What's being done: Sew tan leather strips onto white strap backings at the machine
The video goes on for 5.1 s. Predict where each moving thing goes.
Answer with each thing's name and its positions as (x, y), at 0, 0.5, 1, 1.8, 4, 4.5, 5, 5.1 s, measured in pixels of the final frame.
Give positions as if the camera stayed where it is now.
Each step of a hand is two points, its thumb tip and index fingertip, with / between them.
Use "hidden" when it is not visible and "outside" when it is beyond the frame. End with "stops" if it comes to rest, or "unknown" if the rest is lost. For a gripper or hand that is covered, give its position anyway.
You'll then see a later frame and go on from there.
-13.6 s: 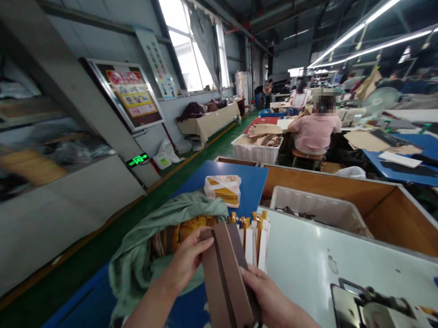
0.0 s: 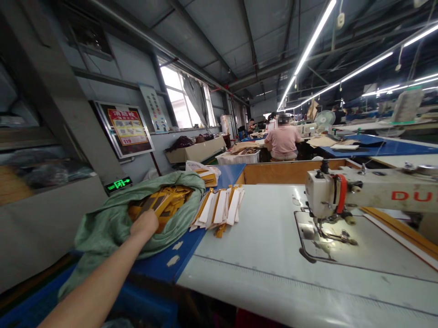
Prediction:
white-backed tan zipper panel: (155, 206) (186, 193) (226, 214) (306, 257) (305, 238) (303, 249) stops
left hand: (166, 214)/(162, 211) (172, 184)/(176, 190) unknown

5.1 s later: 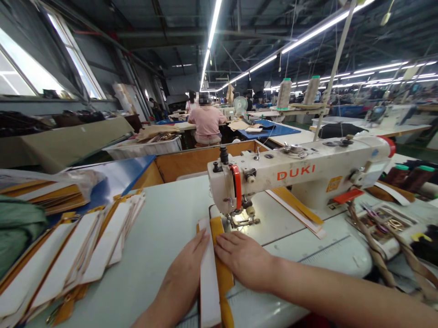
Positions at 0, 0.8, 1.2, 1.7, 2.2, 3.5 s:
white-backed tan zipper panel: (214, 269) (226, 287) (226, 279) (225, 272) (225, 273) (228, 287)
left hand: (198, 257)/(212, 237) (215, 271)/(229, 253) (215, 263)/(229, 248) (215, 265)/(231, 245) (215, 263)/(229, 246) (223, 260)/(233, 246)
right hand: (222, 263)/(214, 247) (229, 312)/(224, 285) (226, 308)/(222, 285) (224, 296)/(222, 280) (225, 298)/(220, 281) (229, 274)/(236, 276)

